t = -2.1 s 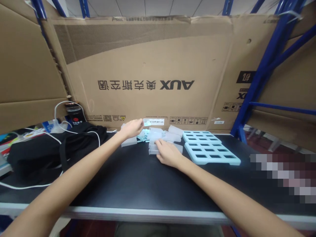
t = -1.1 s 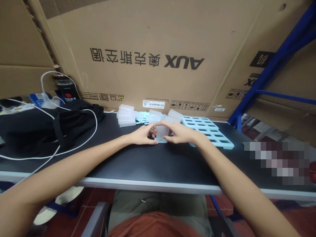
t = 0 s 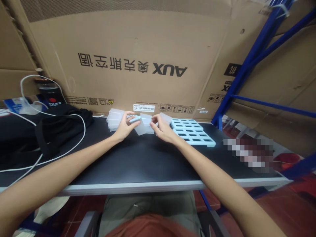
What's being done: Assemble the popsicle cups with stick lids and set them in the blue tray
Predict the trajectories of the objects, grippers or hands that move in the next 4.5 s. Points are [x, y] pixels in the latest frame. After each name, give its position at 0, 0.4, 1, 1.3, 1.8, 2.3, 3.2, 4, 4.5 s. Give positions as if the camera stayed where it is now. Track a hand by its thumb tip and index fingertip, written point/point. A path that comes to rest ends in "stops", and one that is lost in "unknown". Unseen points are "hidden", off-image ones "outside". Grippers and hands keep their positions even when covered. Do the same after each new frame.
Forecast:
translucent popsicle cup: [144, 126] [126, 120] [120, 115] [117, 116] [120, 118] [141, 136] [139, 129] [168, 113] [179, 116]
light blue slotted lid: [135, 119] [127, 111] [122, 107] [121, 109] [126, 113] [149, 138] [139, 126] [169, 105] [179, 110]
light blue popsicle stick: hidden hidden hidden hidden hidden [146, 106] [139, 122] [175, 102] [181, 107]
translucent popsicle cup: hidden hidden hidden hidden hidden hidden hidden [146, 134] [138, 133]
left hand: [139, 122]/[134, 115] [132, 116]/[131, 111] [128, 111]/[126, 105] [129, 113]/[122, 103] [134, 118]/[129, 113] [153, 144]/[153, 136] [147, 131]/[143, 127] [149, 139]/[153, 130] [144, 136]/[145, 133]
right hand: [151, 123]/[151, 121] [144, 125]/[144, 124] [138, 128]/[135, 124] [140, 125]/[135, 123] [142, 121]/[138, 121] [153, 100]/[155, 91] [141, 132]/[138, 121] [166, 110]/[167, 104] [177, 112]/[178, 108]

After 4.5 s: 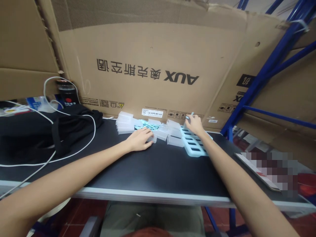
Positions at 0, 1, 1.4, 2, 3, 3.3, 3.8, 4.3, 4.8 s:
translucent popsicle cup: hidden [161, 134] [157, 133] [157, 128] [171, 128] [173, 127] [172, 127] [159, 125] [157, 134]
light blue slotted lid: hidden hidden hidden hidden [160, 129] [163, 127] [163, 126] [154, 117] [160, 127]
light blue popsicle stick: hidden hidden hidden hidden [162, 140] [162, 140] [162, 140] [159, 140] [171, 112]
left hand: [153, 141]/[154, 138] [151, 139]/[152, 133] [149, 126]/[150, 124] [142, 118]/[144, 117] [163, 129]/[162, 130] [163, 127]/[166, 126] [162, 127]/[162, 122] [156, 122]/[156, 112] [158, 133]/[159, 124]
right hand: [187, 120]/[187, 115] [184, 117]/[185, 113] [158, 139]/[157, 131] [157, 136]/[156, 125] [169, 132]/[172, 127] [168, 129]/[172, 126] [165, 128]/[173, 128] [162, 140]/[159, 136] [171, 114]/[170, 115]

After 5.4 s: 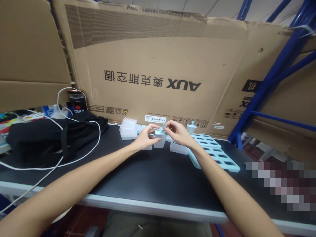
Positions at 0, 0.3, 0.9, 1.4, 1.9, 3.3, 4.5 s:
translucent popsicle cup: [159, 140] [160, 138] [203, 131] [201, 131] [199, 132] [202, 131] [202, 131]
light blue slotted lid: [159, 133] [160, 130] [206, 125] [203, 126] [200, 128] [203, 127] [203, 127]
light blue popsicle stick: [164, 128] [163, 127] [210, 122] [206, 122] stops
translucent popsicle cup: [179, 149] [179, 149] [179, 149] [179, 149] [179, 149] [175, 149] [175, 141]
left hand: [161, 139]/[159, 129] [162, 137]/[158, 128] [157, 146]/[156, 141] [157, 147]/[156, 145] [150, 135]/[150, 136] [153, 131]/[155, 131] [169, 136]/[166, 135]
right hand: [165, 128]/[166, 129] [159, 134]/[161, 131] [200, 126]/[207, 126] [197, 128]/[204, 125] [194, 131]/[202, 127] [171, 154]/[171, 146] [165, 146]/[166, 132]

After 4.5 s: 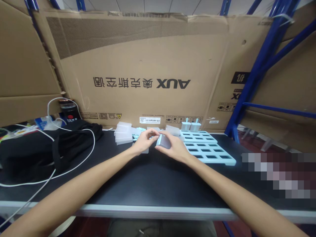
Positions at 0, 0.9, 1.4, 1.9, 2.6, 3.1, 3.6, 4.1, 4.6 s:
translucent popsicle cup: [165, 141] [170, 140] [170, 142] [171, 141] [190, 127] [205, 128] stops
light blue slotted lid: [159, 140] [165, 140] [167, 142] [167, 140] [189, 122] [206, 123] stops
light blue popsicle stick: hidden hidden hidden [147, 133] [193, 119] [208, 119] stops
left hand: [160, 136]/[159, 136] [154, 140]/[153, 139] [151, 140]/[151, 139] [147, 134]/[146, 136] [154, 139]/[153, 139] [146, 155]/[155, 149] [146, 156]/[157, 148] [151, 150]/[154, 141] [146, 137]/[146, 137]
right hand: [158, 147]/[158, 132] [163, 144]/[164, 133] [165, 147]/[165, 136] [163, 148]/[167, 138] [184, 126]/[188, 117] [200, 125]/[207, 121] [201, 130]/[207, 122] [177, 139]/[176, 134] [172, 142]/[174, 139]

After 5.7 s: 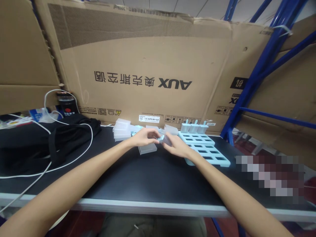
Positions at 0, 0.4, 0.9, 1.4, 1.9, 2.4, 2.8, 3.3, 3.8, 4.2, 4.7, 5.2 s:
translucent popsicle cup: [167, 140] [167, 137] [166, 138] [166, 135] [165, 142] [166, 140] [167, 138] [172, 137] [189, 131] stops
light blue slotted lid: [161, 138] [161, 135] [161, 136] [161, 133] [161, 136] [161, 139] [162, 137] [170, 130] [190, 125] [188, 126] [185, 125] [188, 127]
light blue popsicle stick: hidden hidden hidden hidden [144, 135] [153, 134] [154, 128] [169, 126] [190, 121] stops
left hand: [160, 144]/[161, 138] [159, 138]/[164, 132] [161, 140]/[166, 133] [160, 134]/[163, 130] [139, 142]/[141, 141] [155, 138]/[154, 135] [153, 126]/[152, 125] [161, 140]/[161, 130] [152, 153]/[155, 145] [150, 153]/[155, 145] [156, 141]/[157, 136] [153, 133]/[152, 128]
right hand: [164, 144]/[164, 141] [165, 141]/[161, 136] [161, 142]/[162, 133] [160, 137]/[160, 133] [160, 146]/[160, 142] [160, 144]/[161, 138] [161, 142]/[163, 134] [169, 133]/[172, 127] [192, 128]/[191, 125] [193, 130]/[190, 127] [183, 126]/[182, 121] [171, 133]/[169, 127]

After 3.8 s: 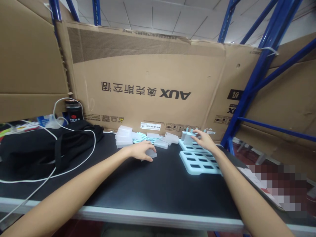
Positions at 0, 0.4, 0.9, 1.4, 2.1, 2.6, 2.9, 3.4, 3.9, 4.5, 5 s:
translucent popsicle cup: [172, 138] [172, 138] [172, 138] [168, 136] [162, 137] [161, 146] [159, 147] [160, 144] [158, 143] [159, 144] [161, 142]
light blue slotted lid: hidden hidden hidden hidden hidden hidden hidden [151, 136] [153, 138] [157, 138] [158, 138]
left hand: [153, 161]/[156, 153] [151, 160]/[156, 153] [157, 149]/[158, 144] [154, 141]/[153, 136] [143, 137]/[141, 135] [143, 136]/[142, 133] [142, 137]/[142, 135] [149, 137]/[150, 136] [155, 141]/[153, 139] [158, 141]/[154, 141] [159, 141]/[156, 142]
right hand: [192, 136]/[191, 133] [193, 138]/[190, 135] [184, 134]/[182, 129] [171, 140]/[170, 135] [165, 140]/[166, 137] [164, 148]/[163, 145] [165, 148]/[164, 145] [160, 147]/[162, 142] [158, 147]/[160, 139] [157, 146]/[159, 133] [157, 144]/[160, 132]

